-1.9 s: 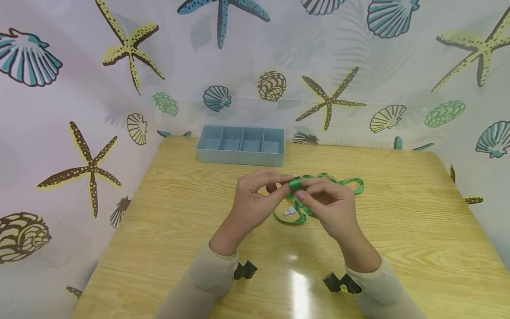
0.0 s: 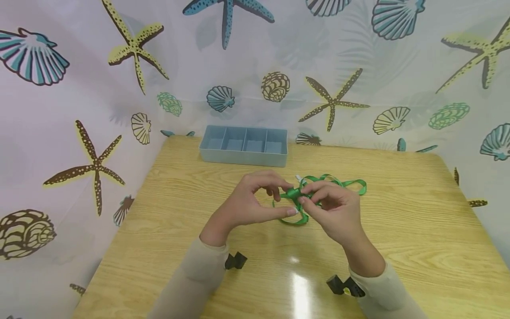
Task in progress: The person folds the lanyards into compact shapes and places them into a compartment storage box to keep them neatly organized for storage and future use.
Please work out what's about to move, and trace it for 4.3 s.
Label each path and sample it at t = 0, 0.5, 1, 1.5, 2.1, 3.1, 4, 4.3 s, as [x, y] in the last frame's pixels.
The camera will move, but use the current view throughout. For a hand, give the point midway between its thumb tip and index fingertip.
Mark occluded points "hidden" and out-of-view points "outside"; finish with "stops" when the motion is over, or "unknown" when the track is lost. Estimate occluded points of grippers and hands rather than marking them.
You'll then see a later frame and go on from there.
green lanyard: [293, 194] [294, 193] [295, 193] [299, 194] [300, 194] [293, 165] [280, 133] [275, 137]
left hand: [292, 199] [273, 177] [243, 145] [234, 138] [226, 138] [226, 140] unknown
right hand: [305, 202] [308, 203] [310, 203] [312, 204] [313, 204] [300, 173] [287, 143] [282, 145]

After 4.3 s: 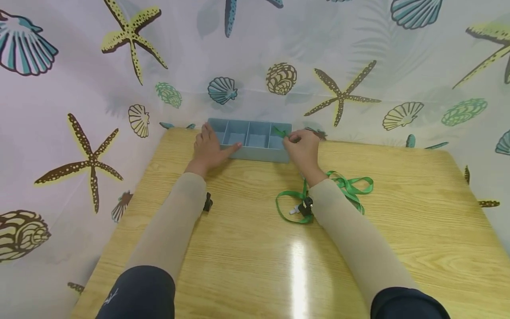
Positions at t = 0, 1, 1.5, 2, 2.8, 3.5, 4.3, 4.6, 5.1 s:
left hand: [227, 134] [228, 134] [228, 134] [228, 134] [228, 134] [227, 133] [235, 131] [250, 137] [281, 176]
right hand: [287, 141] [290, 140] [276, 139] [282, 130] [304, 134] [307, 161] [296, 196] [296, 202] [298, 206]

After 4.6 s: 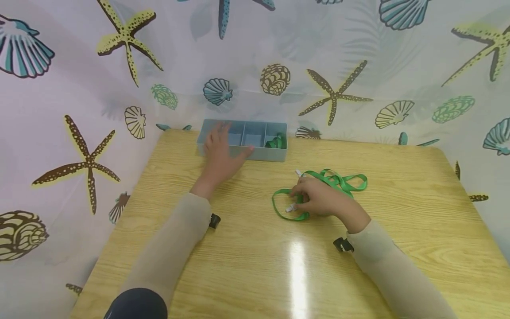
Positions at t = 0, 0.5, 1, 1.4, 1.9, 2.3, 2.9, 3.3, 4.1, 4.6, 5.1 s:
green lanyard with white clip: [300, 206] [299, 206] [297, 206] [295, 200] [295, 196] [294, 196] [300, 194] [302, 196] [303, 179] [305, 172] [309, 169]
left hand: [246, 137] [276, 175] [285, 186] [289, 189] [287, 185] [286, 180] [291, 173] [289, 171] [279, 158] [270, 151] [259, 145]
right hand: [291, 200] [294, 204] [292, 206] [286, 194] [285, 186] [287, 183] [293, 174] [293, 178] [302, 177] [311, 175] [323, 174]

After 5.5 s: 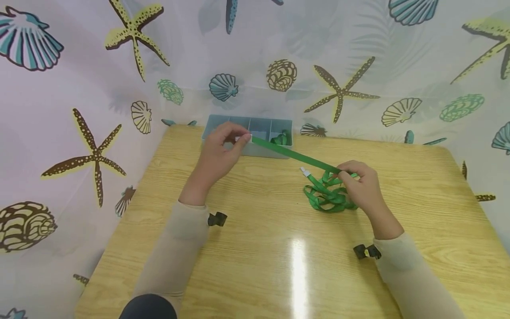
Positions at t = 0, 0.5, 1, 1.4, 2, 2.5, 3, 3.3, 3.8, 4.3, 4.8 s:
green lanyard with white clip: [315, 164] [311, 156] [310, 155] [310, 156] [301, 164] [264, 178] [274, 178] [284, 177] [301, 177] [301, 163] [307, 161]
left hand: [252, 140] [235, 133] [220, 128] [216, 128] [224, 129] [252, 141] [281, 152] [281, 153] [275, 149] [256, 138] [244, 140]
right hand: [335, 172] [349, 171] [367, 173] [371, 174] [375, 178] [342, 162] [288, 153] [288, 161] [294, 166] [306, 166] [321, 165]

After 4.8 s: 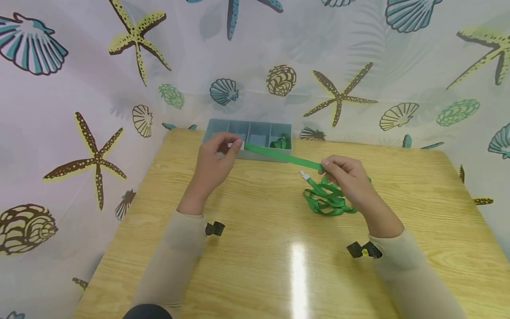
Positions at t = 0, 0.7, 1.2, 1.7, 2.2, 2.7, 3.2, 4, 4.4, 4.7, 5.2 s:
green lanyard with white clip: [307, 164] [316, 171] [318, 170] [305, 158] [298, 169] [297, 179] stops
left hand: [244, 143] [248, 144] [265, 156] [289, 171] [290, 175] [293, 180] [296, 183] [294, 181] [296, 182] [295, 182] [294, 176]
right hand: [321, 168] [322, 171] [321, 162] [308, 158] [298, 159] [296, 157] [295, 159] stops

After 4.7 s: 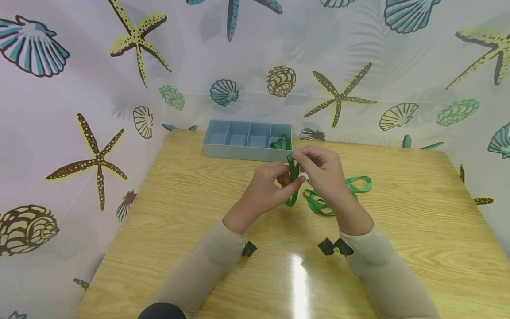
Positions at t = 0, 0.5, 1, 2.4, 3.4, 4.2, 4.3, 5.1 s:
green lanyard with white clip: [292, 176] [295, 177] [297, 175] [301, 165] [294, 168] [298, 179] [299, 180] [298, 185]
left hand: [295, 182] [295, 176] [296, 177] [299, 179] [285, 159] [295, 168] [297, 170] [301, 174]
right hand: [293, 156] [292, 156] [293, 156] [311, 148] [315, 179] [306, 180] [305, 177] [296, 183]

